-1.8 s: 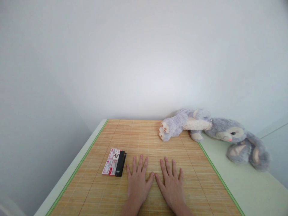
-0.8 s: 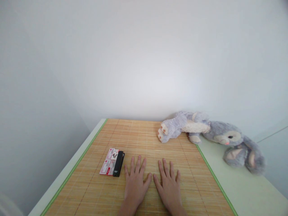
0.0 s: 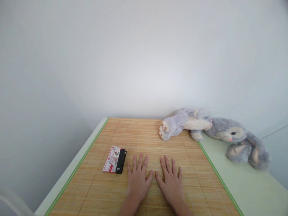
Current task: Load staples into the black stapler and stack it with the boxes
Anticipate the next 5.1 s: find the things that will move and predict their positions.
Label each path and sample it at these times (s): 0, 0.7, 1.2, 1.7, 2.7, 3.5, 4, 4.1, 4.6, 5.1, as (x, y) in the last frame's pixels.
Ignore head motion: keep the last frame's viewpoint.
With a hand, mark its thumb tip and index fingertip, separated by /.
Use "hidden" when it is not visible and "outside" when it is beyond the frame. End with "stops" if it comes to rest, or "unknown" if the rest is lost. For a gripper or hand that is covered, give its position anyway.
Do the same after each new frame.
black stapler: (121, 161) (121, 161) (121, 161) (129, 159) (144, 156) (155, 156) stops
red and white staple box with grey picture: (113, 165) (113, 165) (113, 165) (113, 165) (113, 165) (117, 166) (156, 177) (156, 177) (152, 176) (146, 176)
left hand: (150, 171)/(148, 157) (150, 172)/(148, 157) (147, 179)/(148, 167) unknown

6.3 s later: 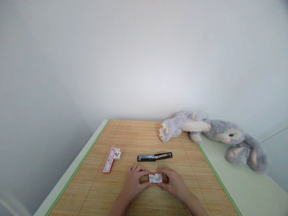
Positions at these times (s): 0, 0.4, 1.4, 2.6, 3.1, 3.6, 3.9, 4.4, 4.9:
black stapler: (155, 157) (155, 157) (152, 158) (151, 161) (155, 161) (162, 167) (162, 168) (168, 167) (168, 167)
red and white staple box with grey picture: (155, 178) (154, 178) (154, 178) (154, 178) (159, 179) (153, 172) (156, 172) (163, 171) (162, 172)
red-bordered white staple box: (108, 166) (108, 166) (108, 166) (108, 166) (108, 166) (108, 166) (108, 166) (108, 166) (130, 167)
silver strip of staples: (157, 176) (150, 169) (144, 159) hidden hidden hidden hidden hidden hidden
left hand: (152, 185)/(152, 173) (141, 169)/(140, 160) (141, 164)/(142, 157) (149, 168)/(149, 161) (151, 193)/(167, 184) (153, 181)/(156, 165) (157, 183)/(160, 167) (164, 183)/(165, 164) unknown
right hand: (160, 185)/(157, 176) (152, 170)/(150, 168) (147, 160)/(148, 160) (154, 164)/(154, 162) (156, 163)/(156, 160) (162, 169)/(161, 164) (161, 183)/(159, 165) (169, 181)/(166, 164) (170, 182)/(170, 163)

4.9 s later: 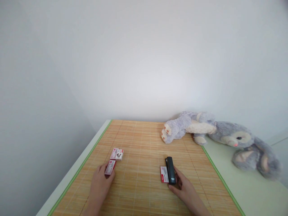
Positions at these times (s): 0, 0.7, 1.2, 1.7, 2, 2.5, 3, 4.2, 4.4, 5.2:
black stapler: (171, 170) (171, 170) (170, 170) (170, 171) (170, 170) (170, 170) (170, 169) (171, 170) (171, 170) (190, 169)
red-bordered white staple box: (132, 169) (163, 173) stops
red-bordered white staple box: (114, 154) (114, 154) (114, 154) (113, 156) (134, 158) (160, 172) (164, 172) (164, 173) (165, 173) (184, 170)
small white box with black picture: (119, 155) (119, 155) (119, 155) (119, 155) (119, 155) (119, 155) (119, 155) (160, 158) (163, 160) (180, 160)
right hand: (172, 186)/(172, 166) (172, 187)/(170, 167) (172, 187)/(169, 167) (172, 186)/(170, 167) (172, 186)/(170, 166) (173, 186)/(170, 166) (172, 186)/(168, 167) (169, 185)/(168, 163) (168, 185)/(167, 164) (190, 183)/(185, 167)

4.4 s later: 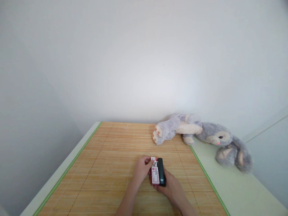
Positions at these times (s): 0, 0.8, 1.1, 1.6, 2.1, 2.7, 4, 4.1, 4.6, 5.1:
black stapler: (162, 172) (179, 169) (187, 168) (185, 167) stops
red-bordered white staple box: (155, 175) (174, 170) (184, 173) (182, 171) (181, 171) stops
small white box with black picture: (154, 162) (171, 161) (177, 160) (176, 160) stops
left hand: (154, 160)/(154, 161) (176, 174)/(167, 158) (177, 171)/(173, 156) (179, 180)/(177, 160) (177, 179)/(176, 161) (138, 176)/(136, 162) (141, 179)/(138, 163) stops
right hand: (159, 187)/(158, 166) (180, 183)/(175, 168) (187, 182)/(184, 168) (186, 182)/(182, 166) (184, 181)/(181, 165) (176, 182)/(175, 172) (148, 179)/(152, 165) stops

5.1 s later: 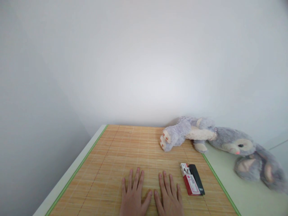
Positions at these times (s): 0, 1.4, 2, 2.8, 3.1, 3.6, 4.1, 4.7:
black stapler: (197, 179) (197, 179) (197, 179) (197, 179) (179, 175) (148, 180) (162, 181) (162, 182)
red-bordered white staple box: (188, 187) (188, 187) (188, 187) hidden hidden hidden (136, 187) (128, 177)
red-bordered white staple box: (193, 184) (193, 184) (193, 184) (194, 185) (175, 179) (141, 188) (132, 182) (125, 194)
small white box with black picture: (185, 169) (185, 169) (185, 169) (186, 171) (171, 169) (140, 172) stops
right hand: (157, 191)/(160, 175) (156, 191)/(160, 175) (157, 192)/(160, 175) (202, 175)/(199, 169) (181, 175)/(179, 167) (148, 182)/(150, 171) (163, 183)/(163, 173) (162, 183)/(164, 173)

